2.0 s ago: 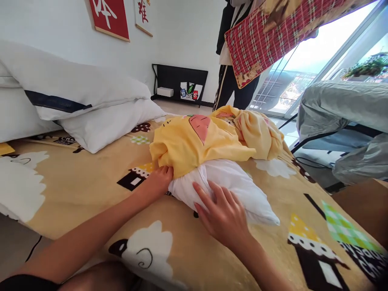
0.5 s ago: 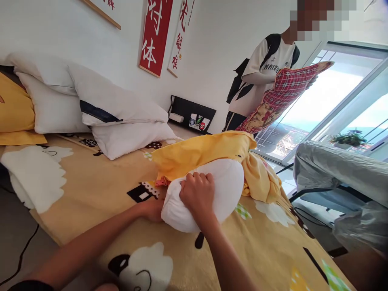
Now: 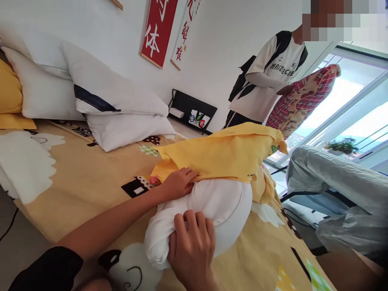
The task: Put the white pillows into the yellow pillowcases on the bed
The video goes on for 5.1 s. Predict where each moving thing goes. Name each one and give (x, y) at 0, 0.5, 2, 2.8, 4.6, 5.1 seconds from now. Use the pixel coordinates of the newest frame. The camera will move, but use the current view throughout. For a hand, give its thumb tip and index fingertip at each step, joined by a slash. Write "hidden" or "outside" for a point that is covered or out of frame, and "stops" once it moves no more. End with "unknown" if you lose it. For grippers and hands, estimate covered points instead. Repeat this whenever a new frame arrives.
white pillow: (203, 214) (202, 231) (204, 211) (198, 191) (229, 227) (216, 179)
yellow pillowcase with carrot print: (215, 154) (218, 162) (261, 178) (231, 161) (245, 185) (316, 145)
left hand: (194, 183)/(199, 176) (196, 187)/(194, 189) (189, 182)/(186, 184) (181, 176)/(173, 177) (207, 197)/(203, 202) (319, 213)/(319, 235)
right hand: (179, 224)/(175, 228) (207, 279)/(189, 270) (203, 190)/(202, 187) (191, 171)/(191, 171) (199, 237)/(189, 222) (324, 215)/(277, 207)

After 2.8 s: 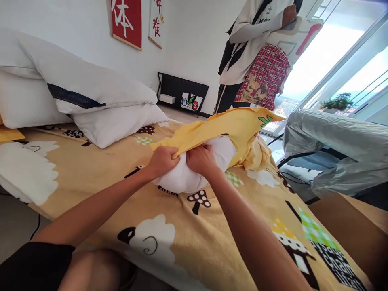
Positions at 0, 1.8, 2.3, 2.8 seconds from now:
white pillow: (195, 168) (227, 192) (202, 148) (361, 113)
yellow pillowcase with carrot print: (221, 133) (234, 152) (285, 92) hidden
left hand: (176, 157)/(168, 159) (201, 169)/(199, 175) (289, 155)/(289, 172) unknown
right hand: (186, 152)/(187, 152) (202, 205)/(191, 196) (295, 156)/(253, 158) (344, 8)/(302, 34)

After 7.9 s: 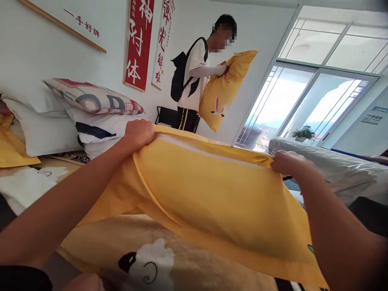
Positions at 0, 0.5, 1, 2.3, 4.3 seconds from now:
white pillow: (206, 152) (198, 166) (190, 179) hidden (190, 179)
yellow pillowcase with carrot print: (206, 198) (198, 202) (190, 205) (190, 209) (188, 211)

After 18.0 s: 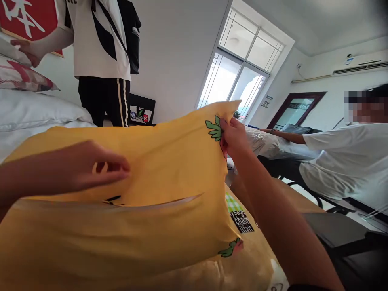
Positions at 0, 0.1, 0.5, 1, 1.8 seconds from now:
white pillow: (139, 207) (139, 203) (124, 212) (93, 231) hidden
yellow pillowcase with carrot print: (127, 198) (130, 194) (128, 210) (128, 188) (129, 183)
left hand: (130, 166)/(125, 169) (137, 131)/(133, 129) (228, 60)/(215, 81) (190, 34)/(167, 8) (237, 86)/(224, 95)
right hand: (219, 115)/(217, 120) (221, 100)/(217, 108) (261, 6)/(244, 41) (229, 206)/(222, 206) (227, 199)/(221, 184)

